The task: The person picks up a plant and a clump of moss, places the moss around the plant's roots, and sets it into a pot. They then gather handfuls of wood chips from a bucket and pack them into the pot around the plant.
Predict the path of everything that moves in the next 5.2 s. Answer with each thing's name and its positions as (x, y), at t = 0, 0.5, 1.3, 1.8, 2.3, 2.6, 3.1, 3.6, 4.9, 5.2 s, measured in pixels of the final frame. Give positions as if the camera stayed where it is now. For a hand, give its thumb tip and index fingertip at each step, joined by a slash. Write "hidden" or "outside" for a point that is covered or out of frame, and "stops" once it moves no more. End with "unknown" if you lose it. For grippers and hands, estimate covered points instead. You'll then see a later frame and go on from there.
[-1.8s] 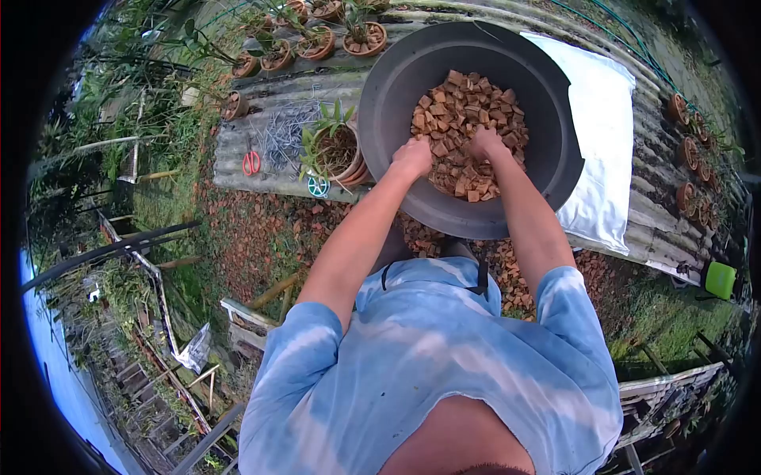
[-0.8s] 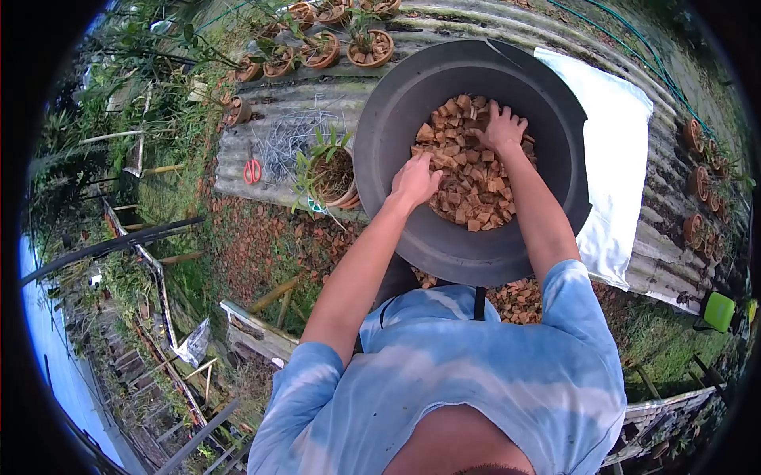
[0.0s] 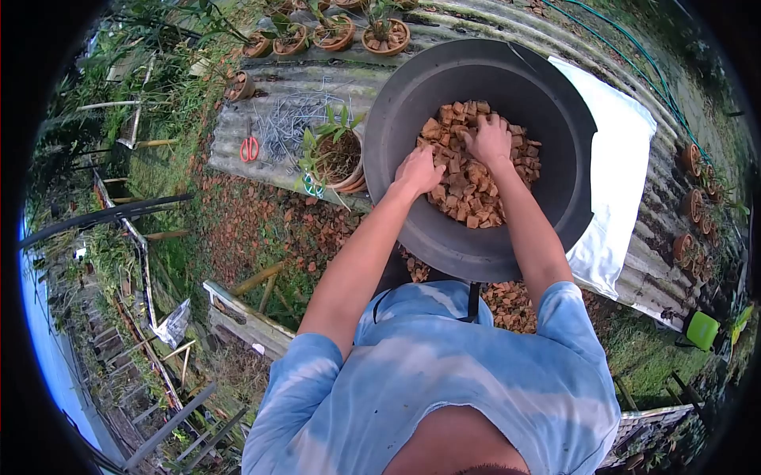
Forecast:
handful of brown wood chips: hidden hidden (476, 166) (481, 154) (470, 173) (476, 178) (476, 181) (405, 202) (331, 193) (325, 187)
handful of brown wood chips: hidden hidden (455, 167) (456, 156) (441, 167) (441, 165) (439, 189) (348, 244) (316, 130) (322, 132)
left hand: (442, 168)/(430, 149) (449, 173)/(434, 139) (459, 189)/(456, 149) (469, 164)/(467, 141) (462, 154)/(453, 140) (461, 164)/(454, 146) (455, 173)/(446, 155) (342, 225)/(350, 192) (325, 137)/(318, 120) (327, 141)/(331, 126)
right hand: (463, 139)/(480, 121) (462, 181)/(474, 151) (471, 187)/(476, 152) (469, 152)/(479, 140) (460, 169)/(467, 150) (479, 161)/(483, 158) (493, 155)/(473, 154) (417, 164)/(402, 165) (331, 175)/(338, 175) (323, 165)/(333, 166)

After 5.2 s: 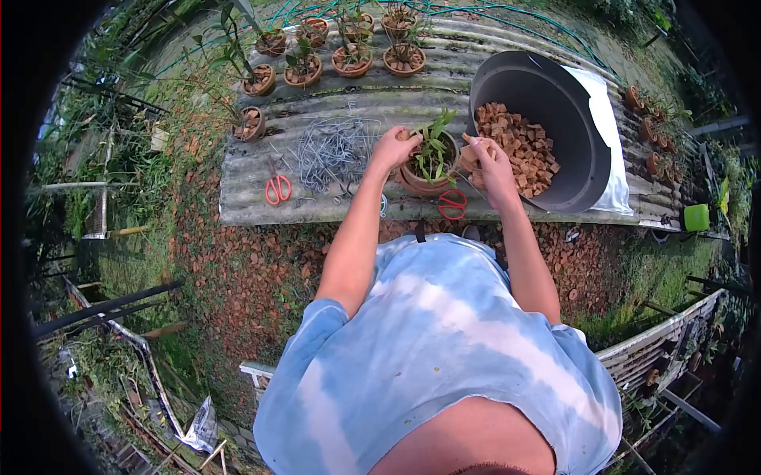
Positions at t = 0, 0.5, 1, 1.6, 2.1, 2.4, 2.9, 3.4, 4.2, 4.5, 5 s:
handful of brown wood chips: (471, 162) (471, 159) (463, 151) (454, 162) (455, 164) (455, 164) (463, 167) (451, 150) stops
handful of brown wood chips: (405, 135) (409, 142) (406, 124) (402, 140) (400, 134) (399, 131) (413, 121) (384, 126) (387, 139) (411, 144) (419, 154)
left hand: (421, 138)/(406, 131) (412, 150)/(410, 131) (414, 121)/(409, 118) (410, 144)/(410, 132) (416, 154)/(421, 138) (410, 126)/(404, 123) (424, 122)/(420, 117) (396, 116)/(396, 118) (399, 132)/(399, 135) (412, 141)/(414, 126) (426, 168)/(431, 150)
right hand: (475, 139)/(470, 143) (474, 137)/(468, 142) (464, 133)/(461, 138) (462, 139)/(451, 146) (467, 141)/(452, 142) (467, 141)/(453, 141) (476, 144)/(461, 146) (457, 138)/(458, 149) (453, 141)/(459, 141) (449, 146)/(448, 143) (442, 154)/(448, 144)

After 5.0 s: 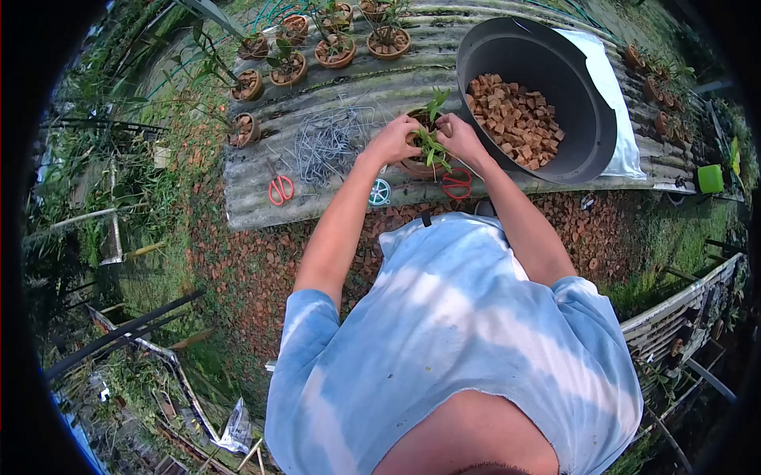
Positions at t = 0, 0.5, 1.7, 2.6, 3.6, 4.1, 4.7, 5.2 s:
handful of brown wood chips: (441, 126) (440, 130) (442, 124) (440, 125) (444, 132) (446, 132) (449, 135) (433, 148)
left hand: (420, 150)/(424, 131) (411, 135)/(409, 128) (406, 137)/(407, 129) (408, 139)/(410, 133) (407, 155)/(416, 136) (407, 152)/(417, 137) (423, 153)/(429, 142) (421, 143)/(420, 130)
right hand: (436, 134)/(441, 122) (435, 136)/(441, 122) (445, 119)/(451, 109) (447, 132)/(449, 120) (466, 118)/(453, 118) (464, 120)/(453, 119) (474, 125)/(460, 124) (456, 126)/(449, 125)

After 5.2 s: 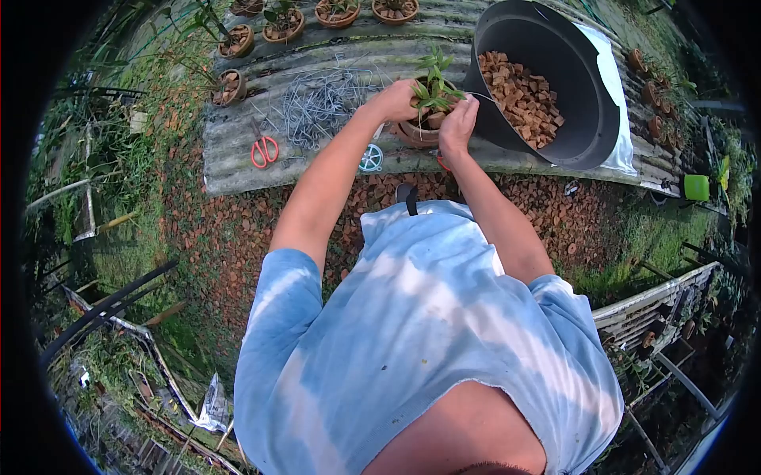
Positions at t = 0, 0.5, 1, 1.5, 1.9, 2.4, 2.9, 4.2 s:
right hand: (467, 98)/(458, 95) (439, 130)/(448, 113) (428, 123)/(439, 119) (452, 112)/(457, 104) (455, 120)/(451, 111) (421, 125)/(420, 117) (446, 116)/(454, 109) (454, 107)/(448, 94)

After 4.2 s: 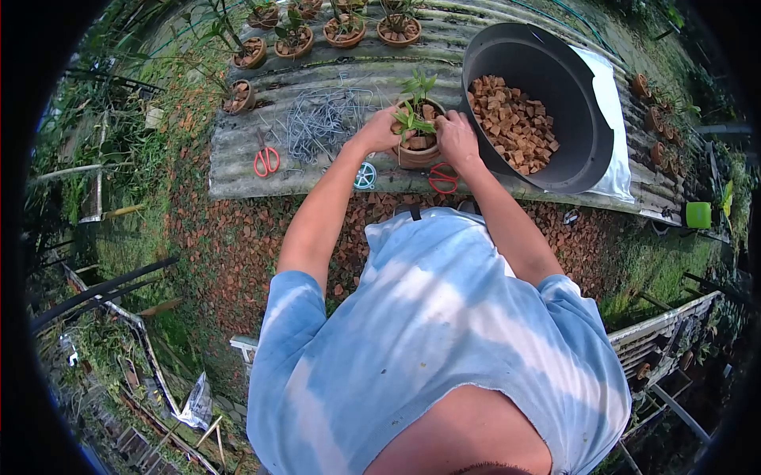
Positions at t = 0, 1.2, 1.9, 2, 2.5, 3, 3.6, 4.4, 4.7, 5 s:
left hand: (413, 134)/(408, 120) (412, 134)/(410, 119) (409, 139)/(410, 116) (409, 137)/(408, 111) (388, 84)/(384, 90) (407, 76)/(401, 87) (417, 96)/(415, 81) (414, 104)/(417, 93) (399, 119)/(402, 110) (400, 126)/(408, 117)
right hand: (441, 129)/(437, 116) (436, 122)/(432, 107) (432, 143)/(432, 112) (426, 148)/(430, 113) (402, 147)/(427, 97) (413, 129)/(427, 106) (426, 135)/(433, 114) stops

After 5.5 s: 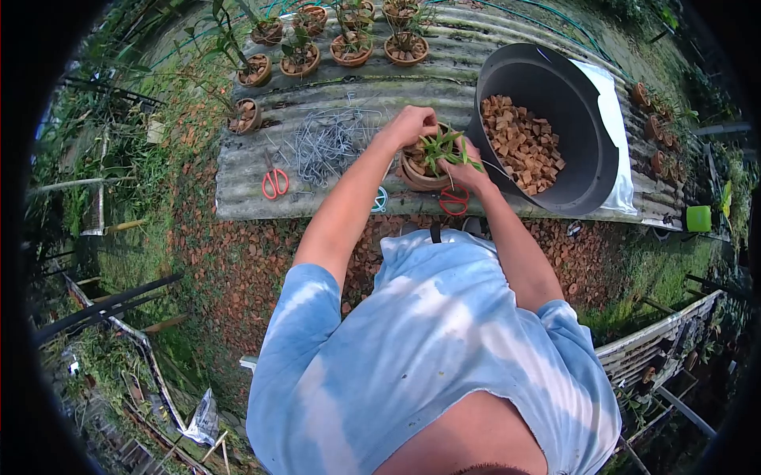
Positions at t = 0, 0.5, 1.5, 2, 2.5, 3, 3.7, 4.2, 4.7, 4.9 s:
left hand: (435, 132)/(435, 117) (426, 136)/(430, 132) (423, 130)/(420, 115) (416, 133)/(410, 124) (417, 160)/(419, 146) (420, 158)/(420, 147) (420, 171)/(413, 153) (420, 163)/(417, 146) (420, 146)/(416, 141) (422, 147)/(418, 143)

